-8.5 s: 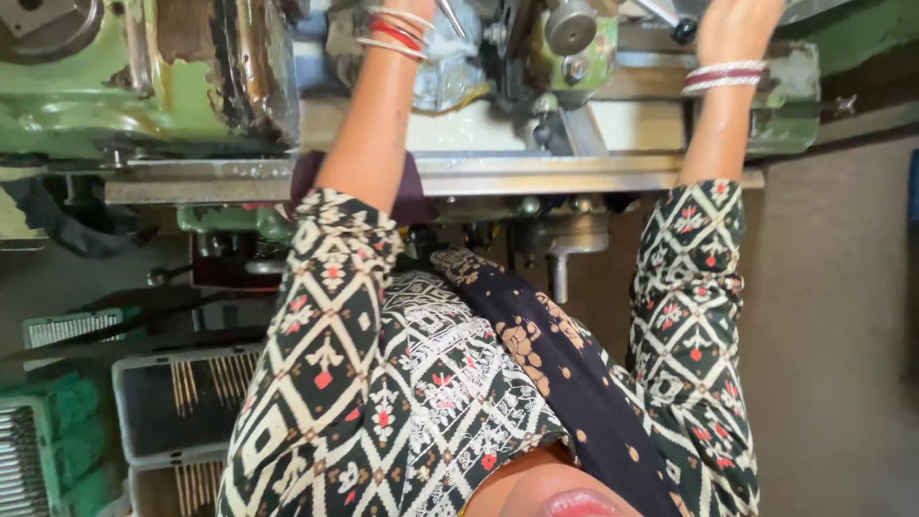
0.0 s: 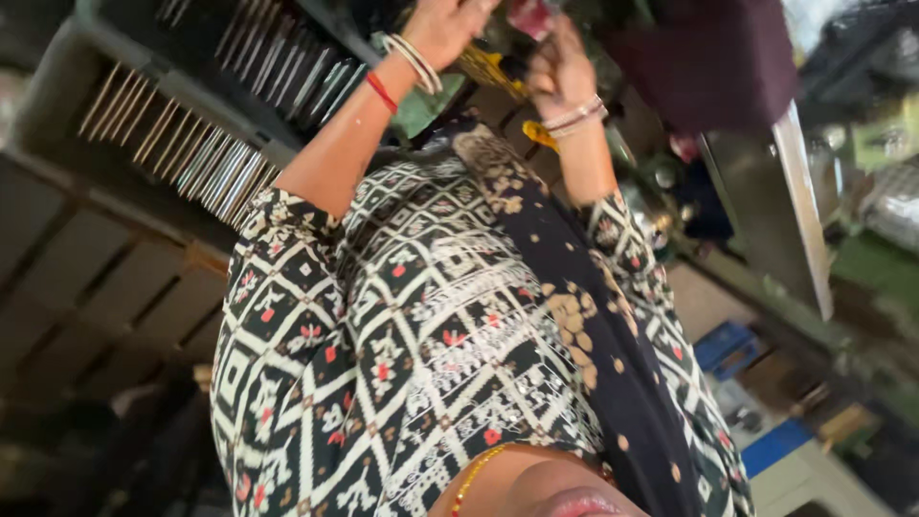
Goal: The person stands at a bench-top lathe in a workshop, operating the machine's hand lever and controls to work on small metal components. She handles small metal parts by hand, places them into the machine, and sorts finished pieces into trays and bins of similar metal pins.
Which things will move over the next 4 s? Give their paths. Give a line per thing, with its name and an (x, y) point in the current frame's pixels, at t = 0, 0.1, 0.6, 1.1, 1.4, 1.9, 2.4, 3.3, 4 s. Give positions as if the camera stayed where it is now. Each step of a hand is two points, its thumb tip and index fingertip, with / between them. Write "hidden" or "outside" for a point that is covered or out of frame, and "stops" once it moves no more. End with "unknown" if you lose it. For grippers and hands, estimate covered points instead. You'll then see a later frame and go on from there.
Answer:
steel pin with round clamp collar: hidden hidden (491, 37) (501, 19) (451, 16) outside outside outside outside
small metal hex key: hidden hidden (540, 7) (571, 47) (590, 71) (615, 103) (758, 152) outside hidden
red and white rag: (531, 17) (538, 16) (574, 6) outside outside outside outside hidden hidden
right hand: outside/(550, 13) outside/(531, 6) outside/(543, 4) (524, 22)/(509, 62) (502, 36)/(493, 89) (611, 99)/(599, 106) (757, 148)/(734, 148) outside (908, 174)/outside

